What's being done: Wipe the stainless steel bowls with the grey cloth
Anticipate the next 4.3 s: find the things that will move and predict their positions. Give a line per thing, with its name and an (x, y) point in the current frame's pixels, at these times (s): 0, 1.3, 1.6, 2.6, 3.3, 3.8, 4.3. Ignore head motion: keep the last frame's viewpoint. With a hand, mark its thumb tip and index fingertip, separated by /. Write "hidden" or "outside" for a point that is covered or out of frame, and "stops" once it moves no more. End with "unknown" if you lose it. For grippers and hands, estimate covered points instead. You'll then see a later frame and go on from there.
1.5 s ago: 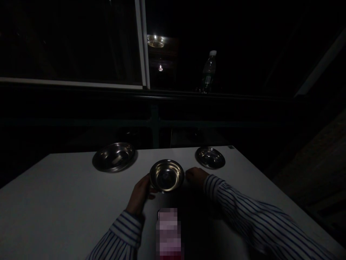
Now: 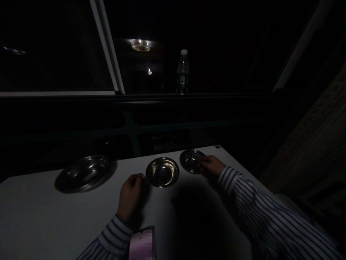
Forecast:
shallow stainless steel bowl: (192, 161) (193, 162) (197, 159) (165, 159) (163, 171) stops
right hand: (196, 162)/(195, 165) (204, 157)/(203, 160) (208, 155)/(207, 157) unknown

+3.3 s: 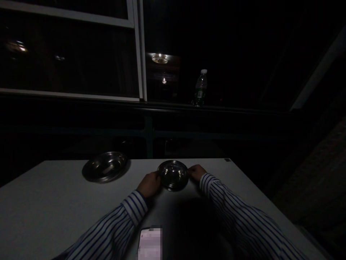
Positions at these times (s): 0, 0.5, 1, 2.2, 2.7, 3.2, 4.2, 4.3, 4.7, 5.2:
shallow stainless steel bowl: (173, 175) (173, 176) (173, 177) (196, 170) stops
left hand: (161, 176)/(167, 176) (164, 181)/(166, 183) (156, 176)/(157, 175) (187, 169)/(187, 173) (186, 173)/(184, 175) (184, 205)/(179, 199) (142, 228)/(143, 220) (140, 234)/(143, 224) (137, 240)/(145, 232) (114, 212)/(119, 212)
right hand: (184, 170)/(186, 173) (185, 174)/(187, 175) (185, 173)/(187, 176) (206, 167)/(206, 170) (210, 172)/(210, 175) (197, 205)/(195, 199) unknown

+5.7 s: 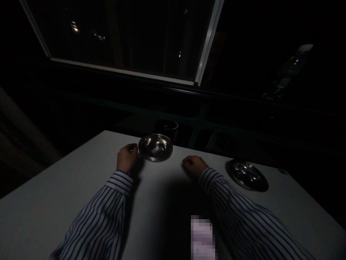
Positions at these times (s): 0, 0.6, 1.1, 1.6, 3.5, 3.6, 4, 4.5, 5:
stainless steel bowl with pale label: (156, 147) (156, 147) (156, 148) (156, 148) (184, 154) (188, 158) (194, 172) (197, 177) (200, 179)
left hand: (137, 147)/(138, 146) (139, 145)/(142, 148) (139, 144)/(142, 145) (139, 144)/(142, 145) (167, 149)/(166, 147) (172, 154)/(171, 151) (179, 170)/(176, 163) (181, 176)/(178, 169) (184, 180)/(177, 171)
right hand: (183, 163)/(183, 164) (171, 145)/(173, 147) (171, 144)/(172, 146) (170, 144)/(171, 145) (201, 149)/(201, 150) (206, 155)/(206, 154) (209, 170)/(208, 170) (238, 191)/(232, 183) (236, 196)/(234, 189)

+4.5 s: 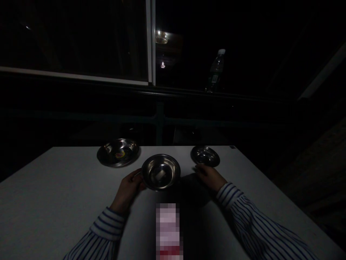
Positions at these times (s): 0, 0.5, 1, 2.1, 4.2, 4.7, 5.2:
grey cloth: (195, 190) (194, 188) (188, 181) (169, 186) hidden (166, 188) (165, 188)
left hand: (145, 175)/(144, 169) (147, 178)/(143, 172) (174, 177)/(171, 163) (162, 172)/(164, 172) (146, 171)/(150, 163) unknown
right hand: (197, 173)/(193, 168) (198, 178)/(197, 172) (196, 178)/(191, 163) (179, 180)/(178, 176) unknown

